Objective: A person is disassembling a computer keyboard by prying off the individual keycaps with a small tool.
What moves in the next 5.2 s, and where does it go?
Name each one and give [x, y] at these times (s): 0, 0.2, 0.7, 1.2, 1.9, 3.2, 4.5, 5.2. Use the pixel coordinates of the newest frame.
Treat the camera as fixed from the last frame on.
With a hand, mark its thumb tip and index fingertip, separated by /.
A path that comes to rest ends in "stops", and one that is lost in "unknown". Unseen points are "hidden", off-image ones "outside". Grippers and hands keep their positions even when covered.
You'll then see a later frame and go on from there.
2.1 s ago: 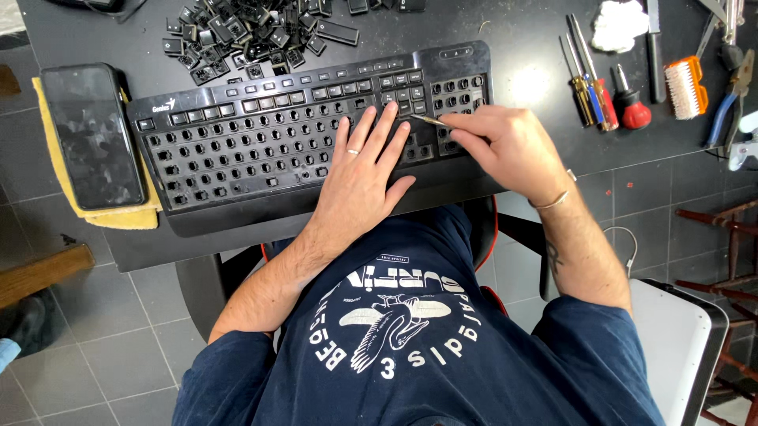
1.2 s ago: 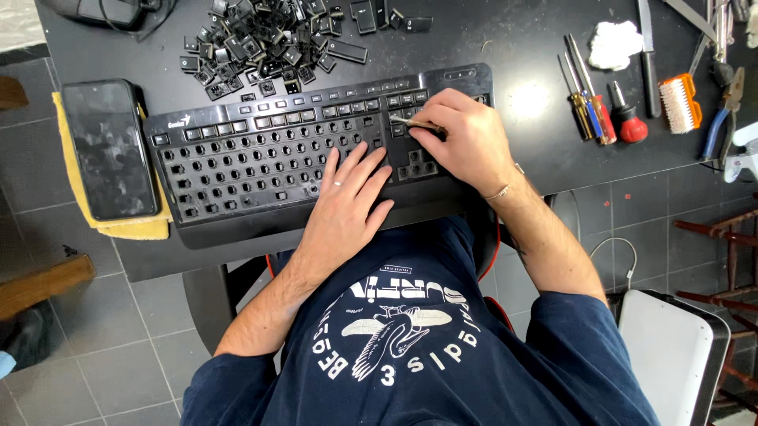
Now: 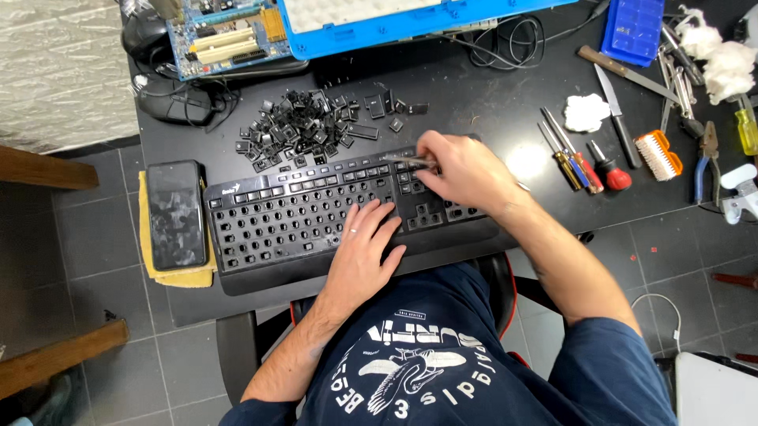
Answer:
small screwdriver with clear red-tipped handle: [419, 162] [449, 178] [442, 192] [440, 190] [438, 191] [420, 213] [463, 189] [490, 186]
left hand: [403, 247]/[400, 219] [407, 246]/[402, 207] [415, 239]/[406, 201] [422, 241]/[409, 195] [420, 240]/[409, 195] [422, 240]/[404, 197] [422, 244]/[398, 191] [424, 239]/[397, 190]
right hand: [425, 172]/[425, 157] [457, 185]/[453, 176] [449, 193]/[450, 191] [445, 193]/[442, 191] [444, 194]/[438, 190] [430, 233]/[422, 210] [477, 205]/[467, 191] [477, 195]/[478, 188]

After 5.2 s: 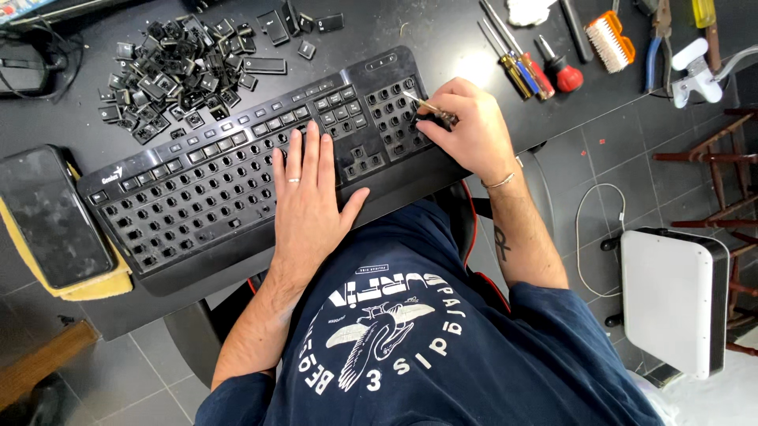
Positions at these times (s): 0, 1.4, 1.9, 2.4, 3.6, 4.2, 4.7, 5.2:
small screwdriver with clear red-tipped handle: [434, 111] [399, 123] [366, 119] [328, 154] [325, 137] [329, 124] [304, 127] [312, 174]
left hand: [368, 187]/[326, 136] [367, 184]/[334, 134] [367, 185]/[336, 135] [312, 177]/[308, 152] [330, 141]/[303, 151] [340, 134]/[313, 125] [312, 136]/[284, 129] [300, 192]/[295, 197]
right hand: [421, 123]/[420, 115] [409, 125]/[404, 125] [359, 118]/[361, 113] [325, 170]/[309, 163] [358, 103]/[331, 78] [333, 199]/[321, 89] [349, 184]/[332, 80] [349, 124]/[347, 99]

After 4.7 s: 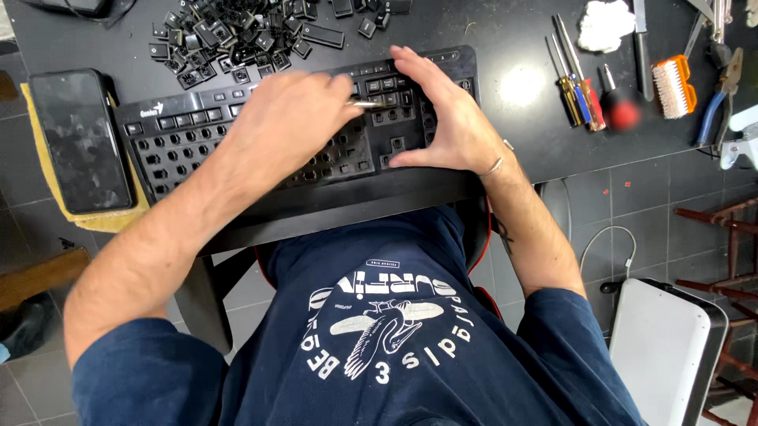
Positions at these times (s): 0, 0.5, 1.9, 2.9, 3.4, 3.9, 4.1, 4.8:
small screwdriver with clear red-tipped handle: [355, 103] [350, 151] [394, 155] [415, 119] [400, 127] [405, 112] [393, 119] [396, 119]
black keycap: hidden [403, 101] [381, 33] stops
left hand: [362, 113]/[334, 100] [336, 168]/[330, 171] [396, 169]/[401, 152] [385, 173]/[348, 107] [381, 174]/[352, 115] stops
right hand: [386, 169]/[397, 61] [399, 110]/[404, 84] [409, 140]/[399, 149] [427, 123]/[420, 120] [424, 150]/[406, 125] [419, 114]/[408, 112] [412, 124]/[401, 116] [416, 133]/[398, 113]

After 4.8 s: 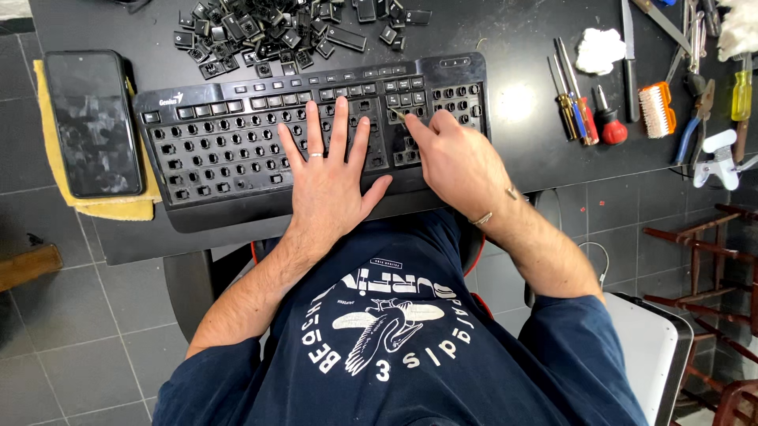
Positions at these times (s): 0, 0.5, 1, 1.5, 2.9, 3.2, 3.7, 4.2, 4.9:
small screwdriver with clear red-tipped handle: [415, 123] [414, 120] [404, 126] [407, 116] [518, 90] [518, 98] [522, 105] stops
left hand: [391, 173]/[367, 118] [390, 173]/[367, 117] [388, 172]/[365, 118] [389, 171]/[365, 117] [392, 172]/[363, 116] [369, 152]/[346, 105] [311, 149]/[306, 103] [321, 146]/[320, 101] [344, 156]/[347, 116]
right hand: [426, 139]/[409, 120] [429, 135]/[410, 126] [416, 155]/[401, 122] [427, 135]/[404, 116] [512, 93]/[514, 86] [517, 108]/[530, 85] [322, 294]/[296, 266] [273, 268]/[268, 268] [404, 230]/[383, 228]

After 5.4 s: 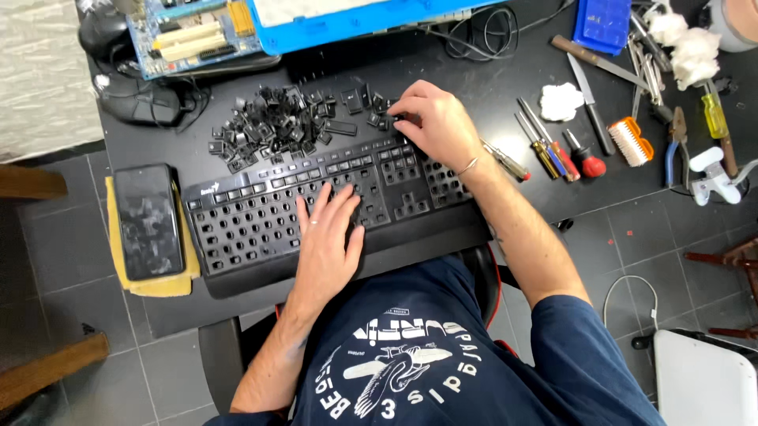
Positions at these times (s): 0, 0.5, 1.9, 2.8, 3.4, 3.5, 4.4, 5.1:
small screwdriver with clear red-tipped handle: [502, 159] hidden [434, 192] [422, 179] [417, 191] [417, 191] [420, 190] [420, 176]
left hand: [360, 226]/[358, 199] [365, 228]/[364, 204] [410, 200]/[395, 144] [407, 200]/[400, 152] stops
right hand: [396, 121]/[391, 114] [458, 114]/[452, 104] [449, 206]/[435, 186] [426, 181]/[436, 186] [430, 216]/[422, 191] [431, 215]/[423, 191] [427, 215]/[425, 188] [434, 190]/[435, 194]

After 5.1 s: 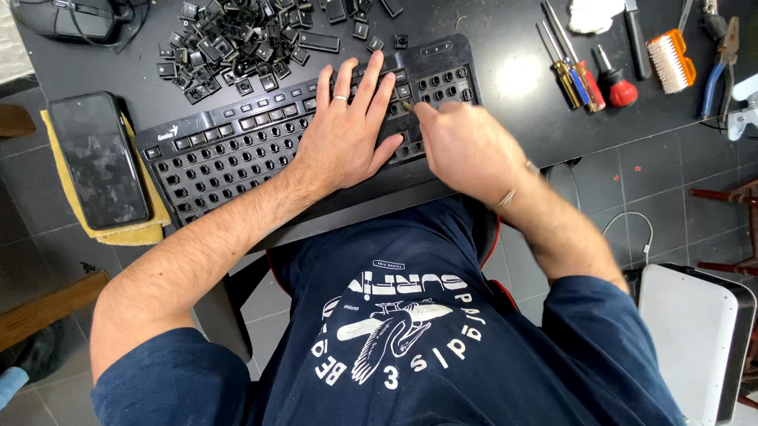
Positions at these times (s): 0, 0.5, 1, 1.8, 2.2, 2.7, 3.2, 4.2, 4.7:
small screwdriver with clear red-tipped handle: [417, 109] [417, 113] [417, 118] [444, 110] [460, 106] [522, 107] [512, 105] [506, 104] [466, 115]
left hand: [402, 138]/[389, 75] [402, 137]/[384, 72] [403, 137]/[380, 69] [401, 135]/[384, 68] [400, 131]/[376, 60] [387, 106]/[382, 92] [388, 90]/[384, 91] [380, 69]/[379, 20] [416, 120]/[400, 57]
right hand: [434, 125]/[434, 131] [431, 83]/[451, 96] [428, 143]/[420, 116] [422, 116]/[424, 120] [471, 114]/[463, 99] [496, 102]/[505, 103] [491, 103]/[498, 103] [494, 105]/[494, 102] [467, 120]/[462, 109]

